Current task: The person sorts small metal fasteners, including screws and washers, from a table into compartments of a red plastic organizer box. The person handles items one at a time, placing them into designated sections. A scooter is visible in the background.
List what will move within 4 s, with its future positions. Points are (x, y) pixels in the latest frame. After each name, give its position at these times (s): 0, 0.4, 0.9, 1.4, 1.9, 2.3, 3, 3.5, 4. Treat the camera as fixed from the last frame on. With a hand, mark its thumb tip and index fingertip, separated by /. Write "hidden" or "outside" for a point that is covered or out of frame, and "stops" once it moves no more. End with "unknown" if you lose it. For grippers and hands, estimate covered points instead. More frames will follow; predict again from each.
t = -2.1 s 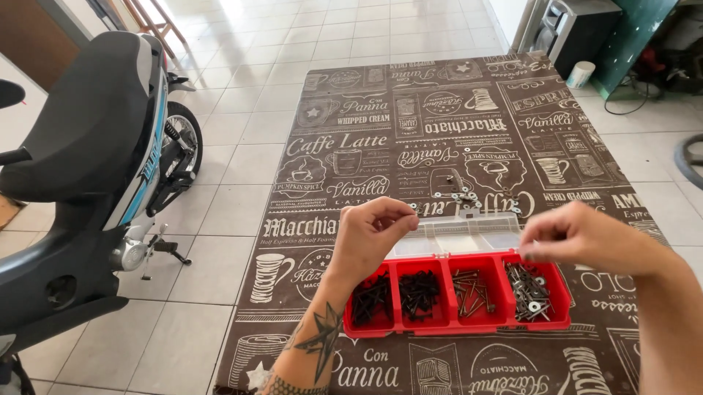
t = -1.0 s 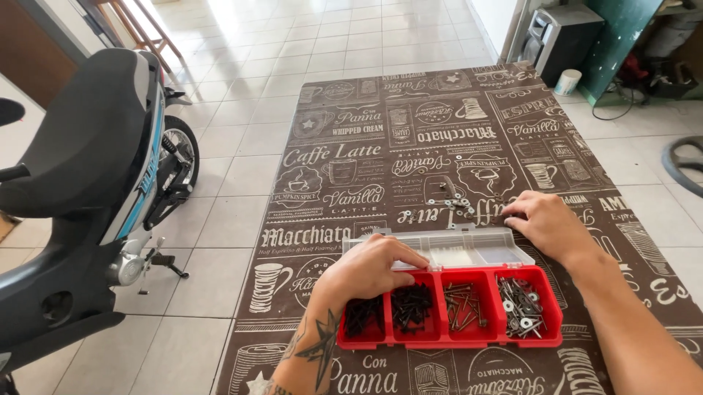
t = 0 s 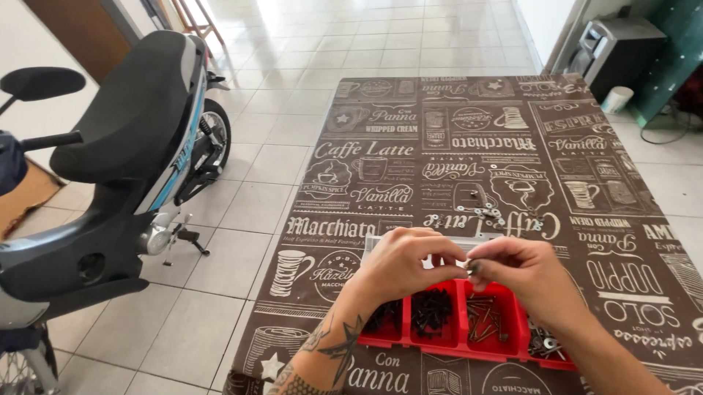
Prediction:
small metal washer: (467, 264) (467, 265) (472, 265) (470, 269) (469, 268) (471, 270) (553, 292) hidden hidden
left hand: (463, 273)/(464, 261) (456, 261)/(466, 261) (466, 269)/(475, 259) (471, 275)/(467, 266) (472, 276)/(467, 265) (469, 274)/(466, 268) (466, 270)/(463, 266) (471, 281)/(477, 270) (470, 274)/(475, 267)
right hand: (473, 268)/(467, 260) (472, 268)/(468, 261) (479, 263)/(473, 258) (476, 269)/(474, 267) (475, 270)/(471, 267) (476, 271)/(472, 268) (558, 289)/(554, 298) (481, 275)/(476, 270) (479, 273)/(472, 267)

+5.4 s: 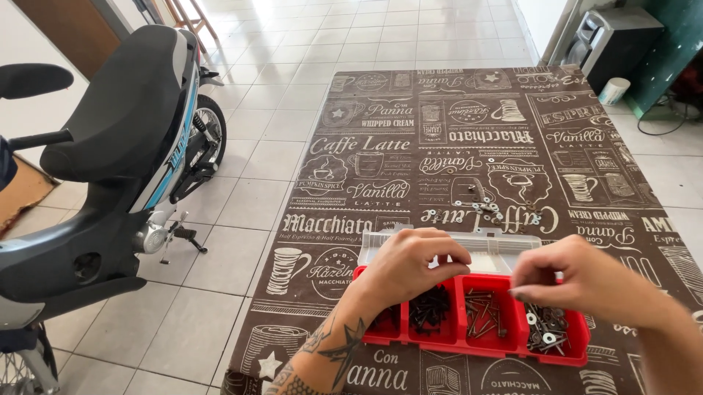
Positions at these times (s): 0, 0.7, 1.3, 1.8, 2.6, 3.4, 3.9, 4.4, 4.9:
left hand: (466, 271)/(468, 264) (416, 215)/(415, 214) (414, 210)/(410, 218) (420, 223)/(417, 228) (422, 231)/(420, 232) (413, 225)/(409, 238) (417, 220)/(417, 225) (419, 218)/(414, 224) (405, 226)/(412, 219)
right hand: (513, 297)/(518, 305) (539, 232)/(530, 211) (484, 214)/(482, 213) (565, 274)/(570, 270) (499, 224)/(491, 216) unknown

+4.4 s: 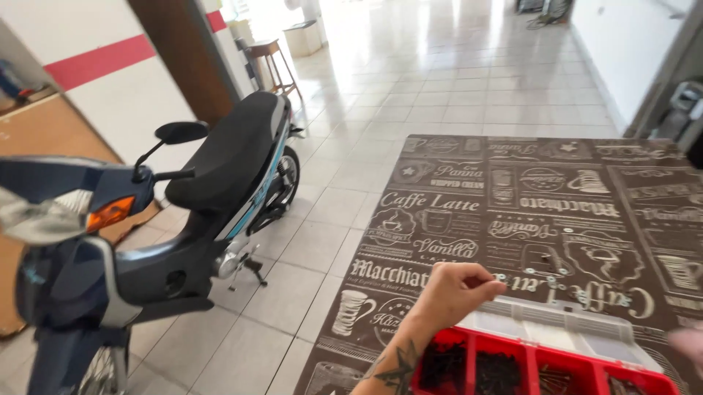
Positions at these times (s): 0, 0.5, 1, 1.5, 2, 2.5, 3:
small metal fastener: hidden (493, 291) (491, 290) (487, 287) (484, 290) (484, 281) (484, 279)
left hand: (503, 287)/(496, 293) (489, 294)/(495, 288) (488, 287)/(491, 289) (484, 291)/(489, 281) (483, 289)/(488, 287) (479, 281)/(486, 285) (480, 282)/(485, 284)

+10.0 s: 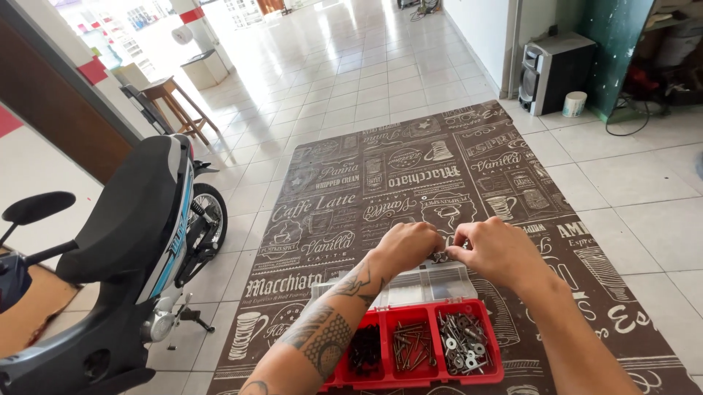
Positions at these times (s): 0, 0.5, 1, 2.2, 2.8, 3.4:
small silver washer: hidden hidden hidden (433, 279) (441, 259) (438, 271)
left hand: (430, 248)/(434, 256) (436, 259)/(437, 260) (421, 261)/(427, 265) (381, 279)/(389, 269) (384, 275)/(390, 271) (389, 276)/(394, 271)
right hand: (451, 253)/(457, 257) (447, 257)/(453, 261) (428, 263)/(437, 259) (438, 277)/(430, 275) (446, 265)/(441, 255) (441, 272)/(434, 267)

